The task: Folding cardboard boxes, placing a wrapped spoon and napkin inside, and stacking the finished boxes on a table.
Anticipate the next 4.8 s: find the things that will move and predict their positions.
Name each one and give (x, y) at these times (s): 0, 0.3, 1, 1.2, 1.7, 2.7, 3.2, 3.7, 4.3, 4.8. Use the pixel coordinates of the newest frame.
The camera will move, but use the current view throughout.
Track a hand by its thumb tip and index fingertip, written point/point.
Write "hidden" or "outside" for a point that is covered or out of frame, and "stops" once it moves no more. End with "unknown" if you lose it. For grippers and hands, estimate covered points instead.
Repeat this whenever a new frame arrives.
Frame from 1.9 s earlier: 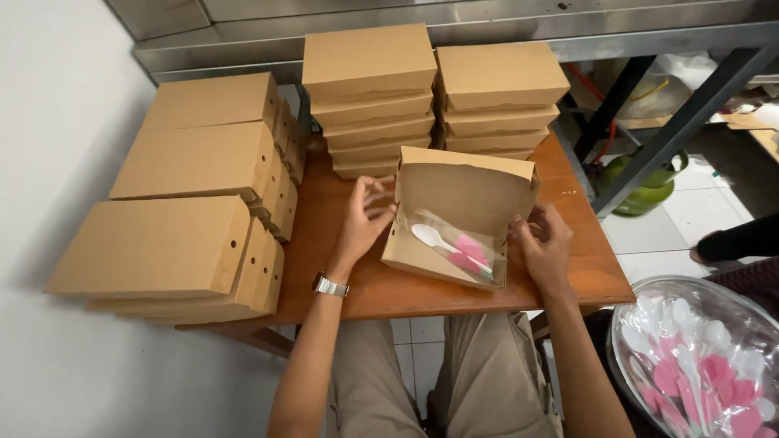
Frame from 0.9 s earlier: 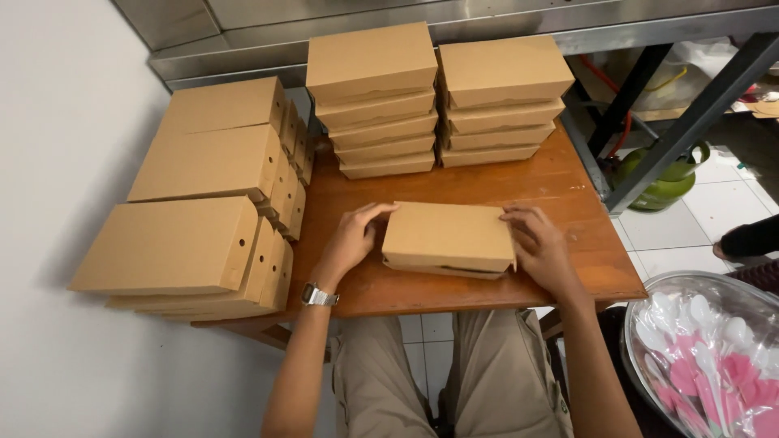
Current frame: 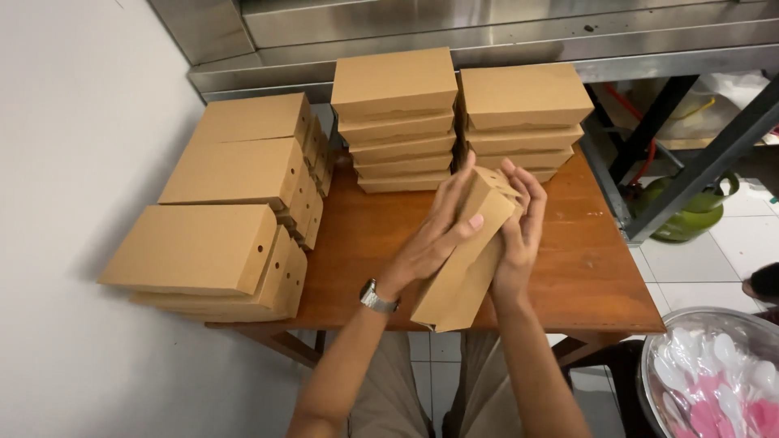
brown cardboard meal box: (469, 249) (461, 259) (421, 236) (413, 236) (420, 231) (428, 232) (442, 232) (485, 224) (462, 247) (549, 190)
left hand: (485, 220)/(476, 153) (471, 226)/(472, 172) (420, 210)/(430, 213) (412, 210)/(426, 210) (415, 235)/(416, 205) (403, 249)/(397, 190) (439, 258)/(442, 203) (444, 263)/(427, 222) (418, 226)/(412, 200) (431, 215)/(427, 210)
right hand: (507, 210)/(521, 172) (500, 224)/(504, 213) (444, 259)/(421, 232) (423, 297)/(418, 259) (430, 292)/(424, 268) (439, 285)/(436, 275) (485, 261)/(482, 205) (522, 235)/(517, 223) (526, 227)/(531, 197) (606, 217)/(611, 185)

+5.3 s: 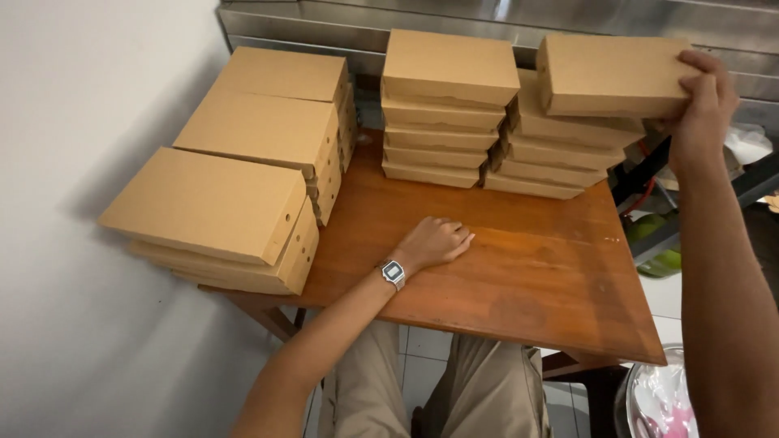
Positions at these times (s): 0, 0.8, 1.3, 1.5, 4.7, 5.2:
brown cardboard meal box: (615, 77) (593, 85) (565, 79) stops
right hand: (689, 85)/(676, 65) (648, 87)/(670, 61) (482, 218)/(496, 242) (495, 214)/(499, 240) (461, 176)/(455, 206) (560, 198)/(550, 221)

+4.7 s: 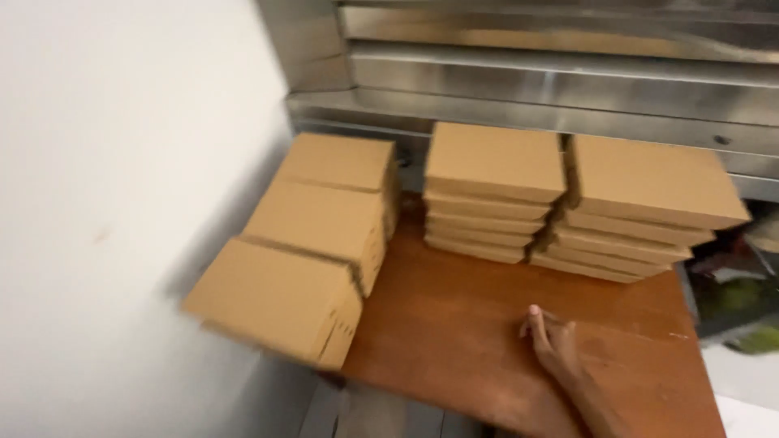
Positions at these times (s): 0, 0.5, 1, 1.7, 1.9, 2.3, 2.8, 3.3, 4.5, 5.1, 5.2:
right hand: (537, 309)/(526, 337) (659, 358)/(646, 380) (619, 391)/(634, 397) (603, 384)/(612, 387) (605, 374)/(619, 389) (602, 369)/(611, 374) (570, 382)/(582, 376) (559, 380)/(579, 385) (568, 346)/(576, 339) (576, 357)/(578, 348) (573, 359)/(577, 349)

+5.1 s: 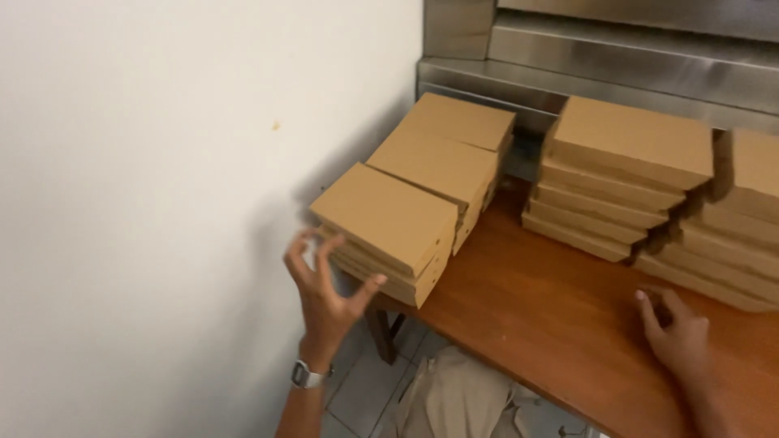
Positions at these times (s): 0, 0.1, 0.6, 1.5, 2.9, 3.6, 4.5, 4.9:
brown cardboard meal box: (385, 219) (385, 219) (389, 211) (631, 287) (637, 307) (661, 320) (640, 346) (624, 325)
left hand: (380, 275)/(346, 244) (348, 245)/(326, 207) (349, 226)/(332, 190) (653, 245)/(656, 190) (638, 258)/(639, 225) (618, 235)/(635, 232) (633, 262)/(668, 245) (616, 266)/(649, 249)
right hand: (642, 298)/(645, 292) (638, 299)/(643, 292) (623, 297)/(635, 301) (641, 311)/(630, 286) (655, 343)/(655, 273) (744, 337)/(708, 308) (755, 324)/(727, 304) outside

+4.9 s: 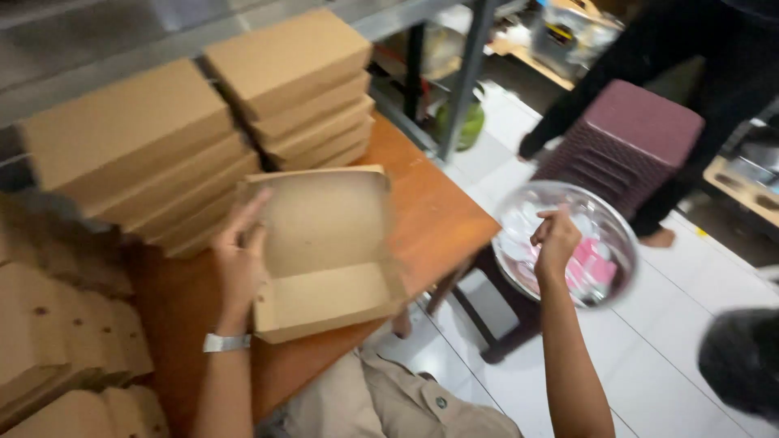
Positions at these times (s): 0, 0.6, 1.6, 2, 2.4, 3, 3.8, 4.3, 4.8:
brown cardboard meal box: (324, 252) (315, 245) (318, 242) (328, 236) (319, 237) (325, 237) (324, 257) (329, 262) (322, 262)
wrapped white spoon and pink napkin: hidden (552, 250) (542, 201) (387, 209) (353, 231) (333, 276) (339, 270) stops
left hand: (266, 227)/(267, 193) (261, 222)/(257, 189) (258, 218)/(252, 188) (262, 220)/(259, 194) (254, 224)/(255, 200) (253, 225)/(263, 212) (250, 267)/(243, 247) (250, 274)/(253, 249) (245, 279)/(252, 253)
right hand: (556, 213)/(538, 217) (535, 264)/(551, 246) (540, 205)/(539, 199) (393, 216)/(396, 205) (354, 239)/(355, 213) (337, 271)/(325, 248) (377, 218)/(385, 227) (386, 226)/(359, 214) (379, 227)/(354, 218)

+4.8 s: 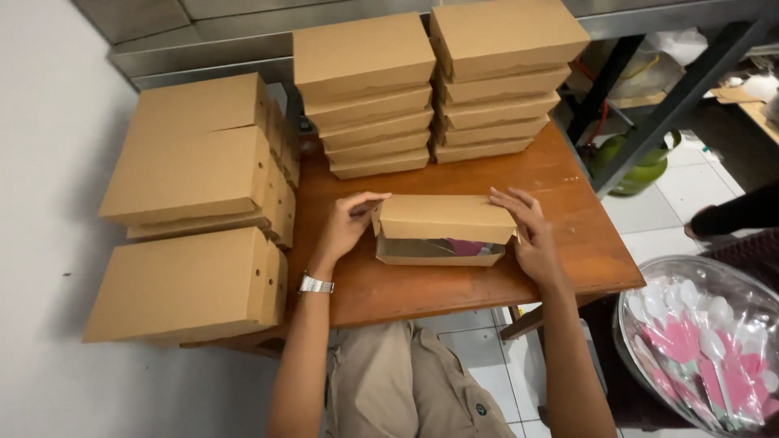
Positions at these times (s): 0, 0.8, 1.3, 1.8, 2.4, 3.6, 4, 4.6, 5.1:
brown cardboard meal box: (442, 227) (451, 228) (441, 96) (407, 70) (416, 79) (385, 37) (377, 29) (384, 21) (442, 190)
left hand: (375, 212)/(390, 193) (433, 256)/(422, 200) (438, 98)/outside (374, 76)/(377, 24) (407, 81)/(414, 29) (366, 90)/(369, 5) (358, 92)/outside (372, 91)/outside (431, 226)/(435, 151)
right hand: (507, 220)/(489, 200) (482, 245)/(487, 181) (484, 85)/(493, 34) (472, 62)/(471, 41) (460, 72)/(480, 43) (443, 157)/(434, 141) (434, 183)/(433, 146) (424, 156)/(431, 140) (496, 225)/(482, 153)

